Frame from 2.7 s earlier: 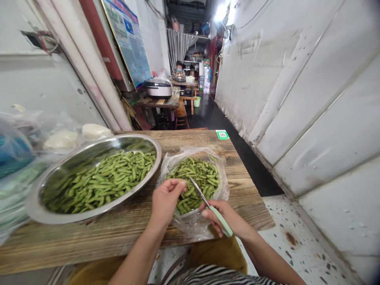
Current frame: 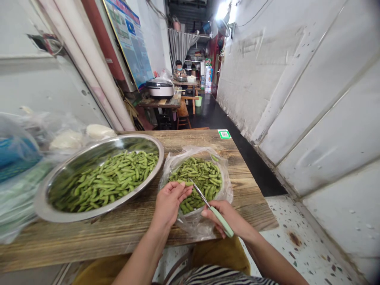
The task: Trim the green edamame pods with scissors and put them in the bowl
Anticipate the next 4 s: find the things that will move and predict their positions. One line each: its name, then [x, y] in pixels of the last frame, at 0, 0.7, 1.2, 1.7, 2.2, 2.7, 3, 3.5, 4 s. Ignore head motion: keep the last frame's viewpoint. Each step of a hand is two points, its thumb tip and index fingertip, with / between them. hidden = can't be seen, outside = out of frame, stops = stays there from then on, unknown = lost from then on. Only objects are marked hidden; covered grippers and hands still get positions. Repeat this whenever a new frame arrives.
scissors with pale green handles: [211, 208] [217, 202] [216, 204] [214, 207] [216, 208] [216, 205] [214, 205] [213, 205] [218, 203]
green edamame pod: hidden hidden [194, 181] [192, 185] [192, 187] [189, 183] [191, 182] [183, 181] hidden
left hand: [188, 183]/[183, 187] [194, 181]/[197, 179] [195, 184]/[195, 183] [194, 185]/[197, 186] [196, 188]/[198, 191] [189, 180]/[187, 180] [193, 183]/[189, 184] [184, 179]/[179, 182] [183, 196]/[182, 198]
right hand: [201, 212]/[206, 218] [209, 205]/[206, 206] [209, 207]/[206, 208] [206, 215]/[207, 214] [208, 218]/[213, 218] [210, 208]/[206, 211] [206, 208]/[203, 209] [204, 209]/[206, 211] [212, 206]/[208, 205]

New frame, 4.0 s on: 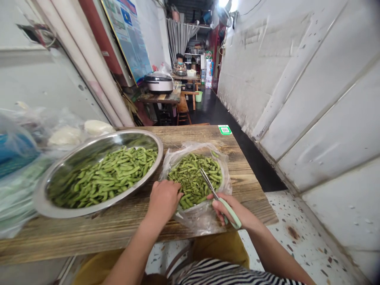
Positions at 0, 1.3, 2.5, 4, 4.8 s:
scissors with pale green handles: [218, 199] [213, 202] stops
left hand: [183, 192]/[182, 194] [185, 183]/[184, 181] [141, 168]/[130, 158] [193, 191]/[192, 198] [192, 188]/[190, 188]
right hand: [212, 202]/[208, 201] [205, 207]/[205, 207] [203, 209]/[207, 207] [206, 216]/[207, 212] [205, 209]/[208, 208]

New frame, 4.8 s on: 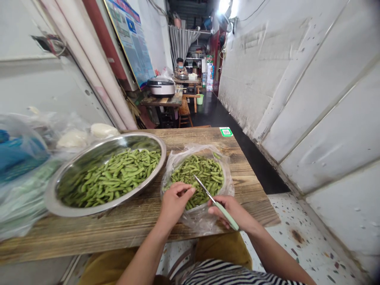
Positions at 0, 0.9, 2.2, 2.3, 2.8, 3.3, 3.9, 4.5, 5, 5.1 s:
green edamame pod: [191, 188] [166, 178] hidden hidden hidden hidden hidden hidden hidden hidden
green edamame pod: hidden hidden [187, 173] [187, 172] [191, 178] [192, 180] [190, 182] stops
left hand: [194, 189]/[193, 189] [170, 176]/[168, 174] [189, 173]/[191, 172] [189, 174]/[191, 172] [194, 181]/[197, 177] [193, 182]/[196, 179] [194, 185]/[192, 183] [190, 184]/[188, 183] [190, 185]/[190, 188] [191, 185]/[190, 194]
right hand: [207, 209]/[210, 209] [207, 204]/[207, 205] [212, 203]/[212, 201] [212, 202]/[212, 201] [208, 211]/[208, 203] [209, 210]/[209, 204] [209, 208]/[210, 200] [208, 212]/[212, 210] [207, 216]/[207, 205] [207, 217]/[207, 205]

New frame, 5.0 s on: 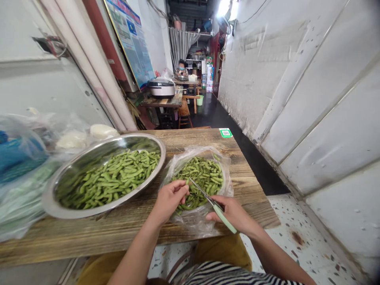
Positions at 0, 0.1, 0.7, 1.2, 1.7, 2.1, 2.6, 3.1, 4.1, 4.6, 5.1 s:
scissors with pale green handles: [214, 206] [214, 206] [214, 207] [217, 199] [218, 203] [215, 204] [214, 203] [213, 204] [213, 208] [219, 201] [217, 202]
green edamame pod: [187, 184] [187, 184] [192, 191] hidden hidden hidden hidden hidden hidden hidden hidden
green edamame pod: hidden hidden hidden hidden [186, 180] [189, 180] [188, 184] [190, 186] [190, 187] hidden hidden
left hand: [190, 187]/[189, 189] [190, 186]/[189, 195] [196, 190]/[194, 200] [166, 176]/[159, 166] [188, 179]/[188, 176] [189, 181]/[188, 180] [192, 185]/[191, 184] [193, 186]/[192, 185] [193, 186]/[194, 190] [150, 171]/[131, 154] [190, 186]/[190, 184]
right hand: [206, 218]/[207, 206] [206, 219]/[207, 207] [205, 218]/[211, 217] [209, 204]/[211, 203] [212, 205]/[208, 209] [208, 208]/[205, 209] [205, 213]/[205, 201] [205, 211]/[207, 212] [205, 219]/[206, 213] [210, 206]/[208, 201] [209, 207]/[209, 207]

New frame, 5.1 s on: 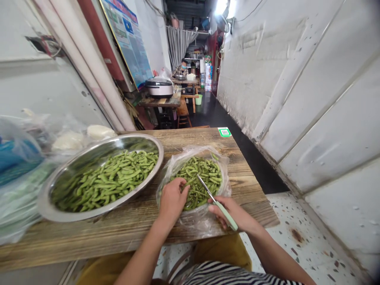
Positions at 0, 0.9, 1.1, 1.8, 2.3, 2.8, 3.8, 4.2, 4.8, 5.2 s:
scissors with pale green handles: [216, 203] [214, 206] [213, 206] [213, 204] [215, 188] [209, 176] [210, 170] [210, 177] stops
green edamame pod: [189, 183] [184, 184] [183, 184] [175, 181] hidden hidden hidden hidden hidden hidden
left hand: [189, 186]/[188, 184] [191, 183]/[184, 186] [189, 183]/[182, 189] [179, 179]/[175, 181] [172, 190]/[174, 181] [197, 183]/[194, 172] [193, 171]/[197, 177] [194, 171]/[192, 182] [194, 172]/[195, 174] [189, 166]/[187, 169]
right hand: [208, 207]/[208, 207] [207, 213]/[206, 211] [206, 214]/[204, 213] [205, 212]/[208, 210] [205, 193]/[207, 187] [203, 178]/[205, 174] [210, 174]/[208, 162] [206, 184]/[208, 174] [206, 185]/[212, 182] [205, 183]/[209, 171]

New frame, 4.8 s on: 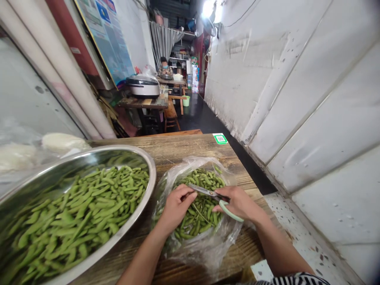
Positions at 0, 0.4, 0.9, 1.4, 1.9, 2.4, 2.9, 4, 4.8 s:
left hand: [197, 193]/[197, 195] [192, 188]/[189, 191] [193, 189]/[189, 190] [192, 190]/[191, 189] [180, 183]/[183, 183] [191, 191]/[192, 193] [192, 188]/[194, 190] [191, 193]/[194, 193] unknown
right hand: [212, 210]/[218, 203] [210, 206]/[213, 189] [209, 207]/[212, 189] [209, 210]/[212, 196] [210, 198]/[214, 187] [209, 202]/[212, 189] [208, 210]/[211, 197] [207, 211]/[209, 196] [212, 216]/[215, 205]

